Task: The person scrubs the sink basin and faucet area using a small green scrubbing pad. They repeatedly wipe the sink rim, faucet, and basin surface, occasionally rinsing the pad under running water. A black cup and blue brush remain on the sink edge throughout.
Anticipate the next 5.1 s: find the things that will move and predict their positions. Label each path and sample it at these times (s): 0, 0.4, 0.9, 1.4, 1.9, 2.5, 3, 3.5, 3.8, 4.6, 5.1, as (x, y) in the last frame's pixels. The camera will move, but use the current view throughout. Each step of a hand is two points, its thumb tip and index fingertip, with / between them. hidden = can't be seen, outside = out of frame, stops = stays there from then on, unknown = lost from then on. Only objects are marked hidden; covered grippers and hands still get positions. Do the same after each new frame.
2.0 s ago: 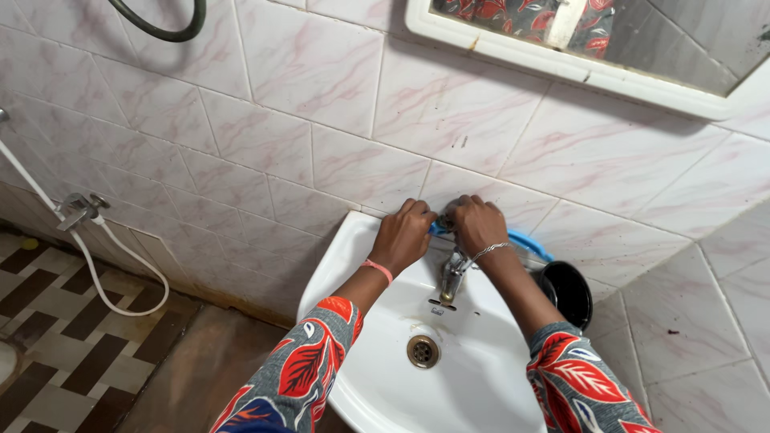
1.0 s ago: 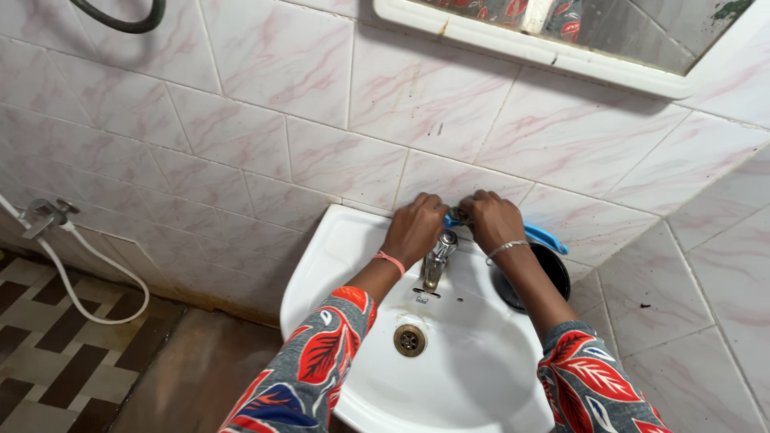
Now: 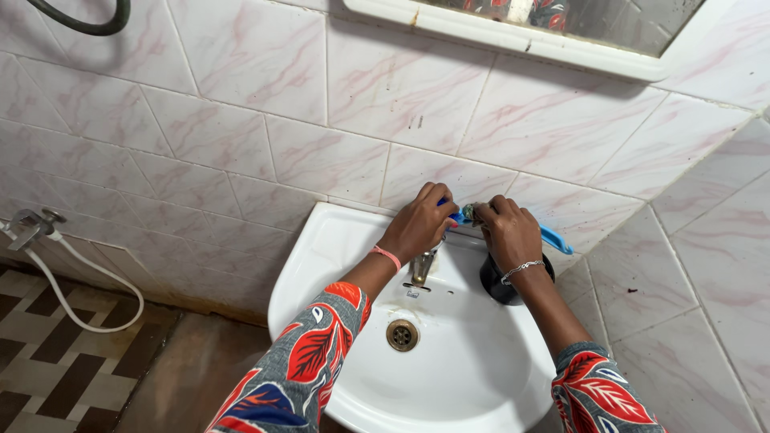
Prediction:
small green scrubbing pad: (473, 214) (472, 220) (471, 205) (370, 198) (356, 229) (349, 235) (348, 241) (351, 246) (339, 238) (369, 230) (387, 225)
blue bristle brush: (538, 230) (459, 219) (456, 219) (447, 219) stops
left hand: (450, 224)/(455, 214) (454, 223)/(461, 200) (447, 227)/(454, 192) (364, 255)/(343, 187) (348, 274)/(329, 201) (348, 274)/(328, 202) (346, 272)/(327, 201) (345, 272)/(328, 202) (343, 263)/(328, 199) (338, 255)/(326, 196) (345, 274)/(323, 201)
right hand: (485, 225)/(479, 212) (479, 234)/(476, 217) (474, 214)/(475, 200) (365, 203)/(374, 194) (357, 248)/(357, 219) (354, 247)/(351, 232) (346, 253)/(343, 242) (354, 260)/(347, 250) (333, 247)/(331, 243) (336, 233)/(332, 212) (386, 246)/(394, 219)

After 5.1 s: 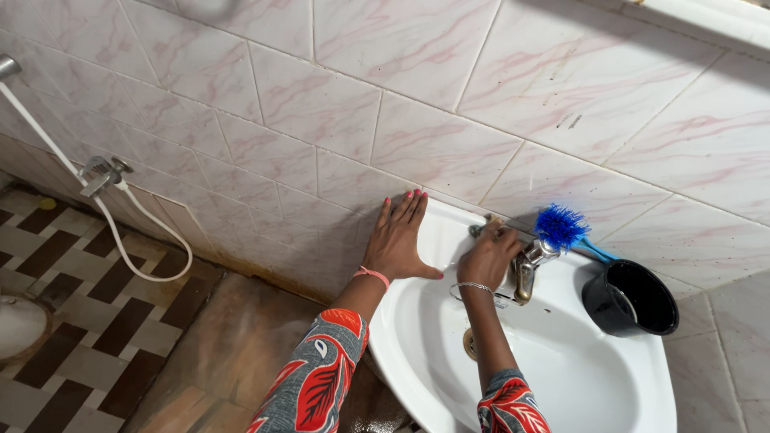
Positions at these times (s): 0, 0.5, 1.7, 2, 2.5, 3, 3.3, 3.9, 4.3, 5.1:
small green scrubbing pad: (486, 227) (427, 246) (429, 225) (422, 249) (419, 248) (420, 234) (423, 236) (425, 234) (423, 257) (419, 245)
left hand: (440, 281)/(421, 194) (436, 275)/(418, 189) (434, 275)/(415, 190) (433, 271)/(417, 188) (423, 270)/(418, 190) (435, 281)/(418, 192) (438, 280)/(419, 192) (437, 280)/(420, 191) (439, 282)/(423, 194) (434, 275)/(418, 194)
right hand: (483, 251)/(495, 221) (440, 269)/(423, 249) (430, 234)/(430, 220) (425, 262)/(420, 247) (421, 258)/(416, 248) (419, 242)/(414, 235) (426, 243)/(420, 231) (435, 245)/(422, 232) (438, 265)/(425, 256) (421, 248)/(415, 241)

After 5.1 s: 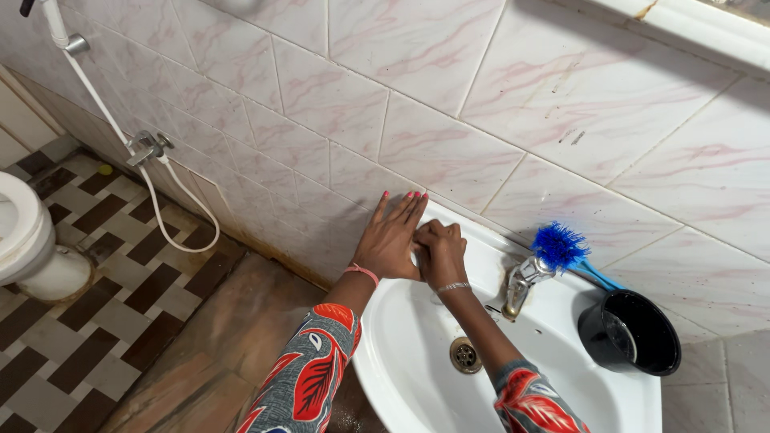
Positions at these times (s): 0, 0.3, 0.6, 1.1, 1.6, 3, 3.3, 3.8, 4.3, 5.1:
small green scrubbing pad: (417, 247) (433, 229) (473, 245) (419, 244) hidden (422, 261) (425, 232) (421, 247) (465, 244) (438, 248)
right hand: (420, 250)/(414, 242) (439, 234)/(433, 220) (472, 254)/(476, 240) (418, 256)/(415, 243) (421, 233)/(417, 227) (430, 267)/(422, 257) (432, 239)/(421, 232) (419, 254)/(414, 249) (466, 248)/(463, 234) (442, 260)/(435, 243)

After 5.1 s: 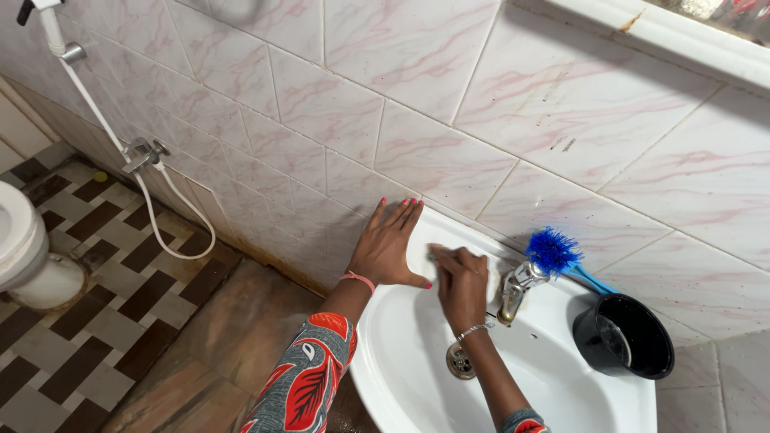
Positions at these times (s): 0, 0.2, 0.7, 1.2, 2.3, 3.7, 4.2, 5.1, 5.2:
small green scrubbing pad: (436, 253) (444, 242) (417, 263) (417, 256) (421, 238) (415, 264) (413, 243) (397, 258) (397, 260)
left hand: (427, 290)/(416, 203) (428, 289)/(418, 200) (427, 288)/(418, 202) (428, 290)/(419, 199) (428, 289)/(421, 197) (423, 283)/(421, 198) (419, 282)/(410, 203) (410, 315)/(387, 215) (414, 301)/(390, 216)
right hand: (439, 264)/(433, 248) (447, 248)/(444, 236) (422, 270)/(415, 258) (424, 262)/(415, 256) (431, 241)/(422, 235) (419, 263)/(414, 256) (412, 250)/(409, 238) (395, 271)/(389, 261) (398, 281)/(386, 269)

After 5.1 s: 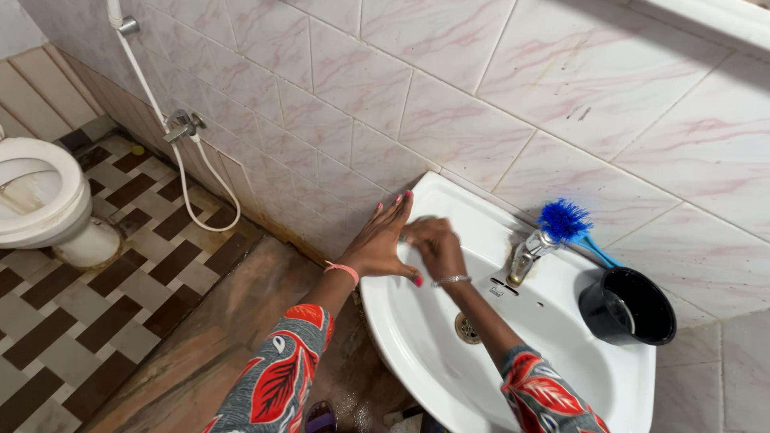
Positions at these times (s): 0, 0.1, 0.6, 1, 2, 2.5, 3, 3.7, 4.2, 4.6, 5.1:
small green scrubbing pad: (411, 233) (412, 235) (381, 282) (388, 265) (431, 243) (450, 226) (445, 226) (470, 220) (497, 222) (445, 197) (499, 222)
left hand: (421, 286)/(405, 192) (426, 273)/(407, 193) (415, 223)/(409, 196) (417, 222)/(409, 199) (432, 267)/(425, 199) (435, 270)/(437, 196) (436, 273)/(443, 194) (437, 270)/(440, 186) (445, 269)/(438, 181) (443, 252)/(438, 176) (445, 263)/(431, 176)
right hand: (409, 245)/(404, 235) (411, 254)/(400, 243) (387, 296)/(378, 280) (391, 274)/(382, 262) (435, 250)/(426, 235) (449, 236)/(439, 220) (453, 237)/(441, 218) (467, 244)/(475, 214) (498, 242)/(500, 218) (439, 214)/(432, 192) (490, 254)/(506, 221)

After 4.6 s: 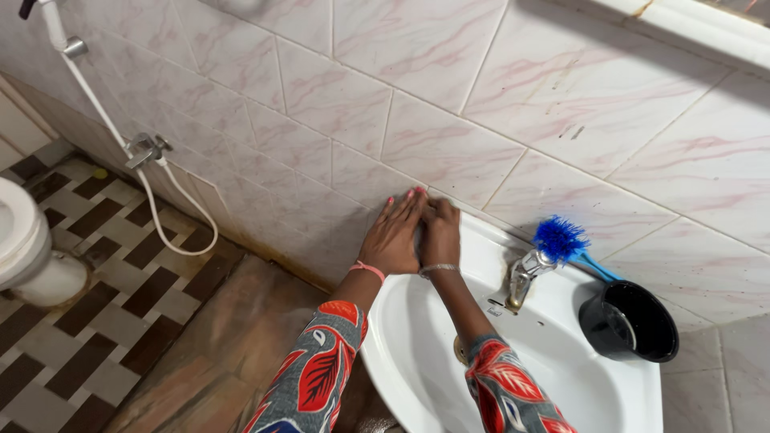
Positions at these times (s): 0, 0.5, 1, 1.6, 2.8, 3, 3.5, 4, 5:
small green scrubbing pad: (431, 206) (487, 228) (435, 206) (428, 198) (462, 229) (431, 218) (435, 240) (441, 250) (439, 225)
left hand: (433, 262)/(423, 186) (436, 275)/(415, 186) (427, 269)/(413, 187) (430, 267)/(416, 181) (432, 270)/(414, 185) (425, 262)/(416, 184) (433, 276)/(419, 188) (431, 276)/(424, 190) (428, 282)/(426, 191)
right hand: (426, 224)/(417, 202) (481, 261)/(494, 226) (435, 249)/(444, 198) (430, 236)/(431, 193) (465, 252)/(462, 226) (431, 241)/(425, 213) (447, 260)/(422, 239) (462, 275)/(426, 255) (436, 249)/(419, 226)

